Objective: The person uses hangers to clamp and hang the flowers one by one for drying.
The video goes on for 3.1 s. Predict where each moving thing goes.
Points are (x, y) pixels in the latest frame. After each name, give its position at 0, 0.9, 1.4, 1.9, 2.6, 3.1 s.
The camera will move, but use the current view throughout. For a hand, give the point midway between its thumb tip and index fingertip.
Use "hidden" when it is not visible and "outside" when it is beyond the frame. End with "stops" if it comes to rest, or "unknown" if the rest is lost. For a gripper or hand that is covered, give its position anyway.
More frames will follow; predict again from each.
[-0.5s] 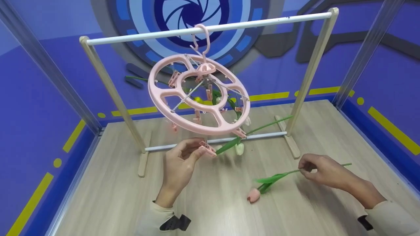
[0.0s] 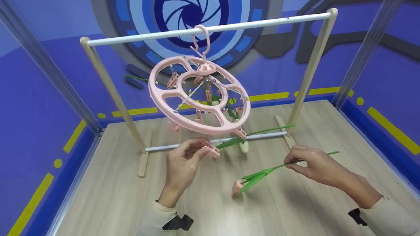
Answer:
pink artificial tulip with green stem: (268, 171) (238, 159) (232, 155) (232, 152) (231, 149) (225, 142)
left hand: (211, 148) (222, 148) (222, 148) (222, 148) (220, 143) (212, 141)
right hand: (288, 169) (256, 156) (243, 154) (240, 154) (243, 149) (249, 154)

